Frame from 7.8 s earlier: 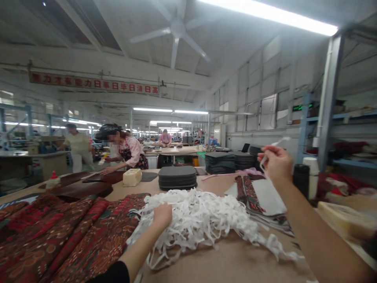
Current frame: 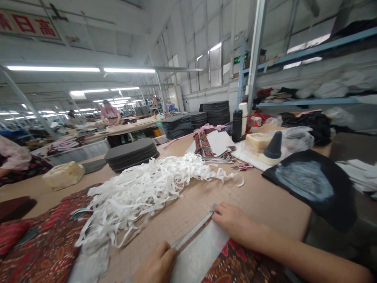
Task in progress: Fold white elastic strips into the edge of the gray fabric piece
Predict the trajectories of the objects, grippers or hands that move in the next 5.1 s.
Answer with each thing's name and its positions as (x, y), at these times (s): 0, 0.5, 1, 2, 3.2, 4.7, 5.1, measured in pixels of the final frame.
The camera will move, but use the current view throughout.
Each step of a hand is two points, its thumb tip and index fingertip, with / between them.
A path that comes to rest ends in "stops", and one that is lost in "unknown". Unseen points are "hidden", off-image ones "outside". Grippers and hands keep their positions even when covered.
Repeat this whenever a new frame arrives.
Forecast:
gray-backed patterned fabric piece: (197, 254) (189, 271) (177, 281) (183, 272) (173, 278) outside outside
right hand: (220, 220)/(217, 225) (199, 250)/(197, 250) (188, 257)/(185, 258) outside outside outside outside

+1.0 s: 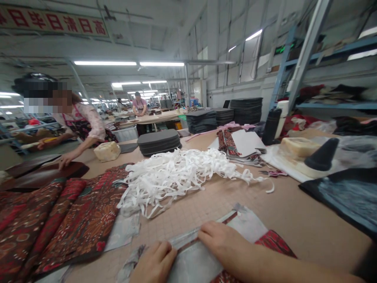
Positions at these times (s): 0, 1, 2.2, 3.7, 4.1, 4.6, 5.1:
gray-backed patterned fabric piece: (197, 261) (205, 255) (195, 257) outside (180, 282) (198, 267) (203, 258)
right hand: (209, 244)/(205, 244) (174, 264)/(173, 270) outside (131, 271)/(132, 277) (130, 269)/(129, 273) (142, 282)/(145, 280) (237, 226)/(230, 230)

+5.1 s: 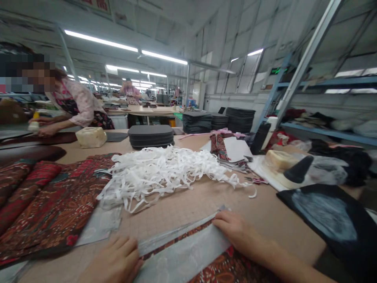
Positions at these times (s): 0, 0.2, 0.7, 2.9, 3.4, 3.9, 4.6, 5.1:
gray-backed patterned fabric piece: (184, 257) (201, 250) (214, 247) (185, 254) hidden hidden hidden hidden
white elastic strip: hidden hidden hidden hidden hidden hidden (201, 139) (216, 136)
right hand: (221, 227)/(214, 230) (232, 218)/(223, 220) (229, 214)/(223, 217) (210, 225)/(201, 219) (212, 213)/(214, 217) (150, 179)/(151, 182) (227, 123)/(224, 122) (238, 120)/(236, 122)

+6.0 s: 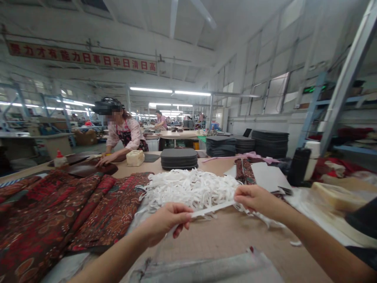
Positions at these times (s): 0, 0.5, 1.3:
white elastic strip: (212, 209) (205, 213) (187, 237)
left hand: (196, 217)/(196, 219) (160, 231)/(161, 229) (182, 214)/(177, 220)
right hand: (235, 200)/(238, 205) (242, 201)/(245, 204) (189, 238)/(184, 219)

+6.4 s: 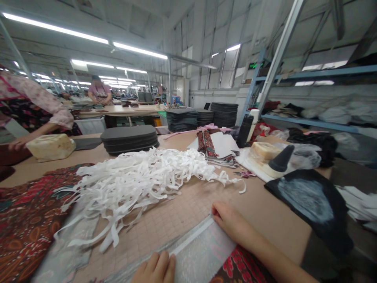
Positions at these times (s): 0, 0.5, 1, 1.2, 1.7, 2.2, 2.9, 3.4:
white elastic strip: (180, 247) (167, 258) (180, 246) (210, 222) (213, 219) (214, 218) (173, 251) (174, 249)
gray-backed patterned fabric piece: (200, 256) (191, 263) (201, 255) (208, 250) (210, 250) (212, 251) (211, 256) (195, 264)
right hand: (219, 214)/(214, 217) (219, 230)/(209, 231) (226, 222)/(224, 225) (229, 223)/(226, 228) (222, 220)/(214, 213) (222, 218)/(212, 202) (220, 220)/(212, 222) (220, 224)/(214, 229)

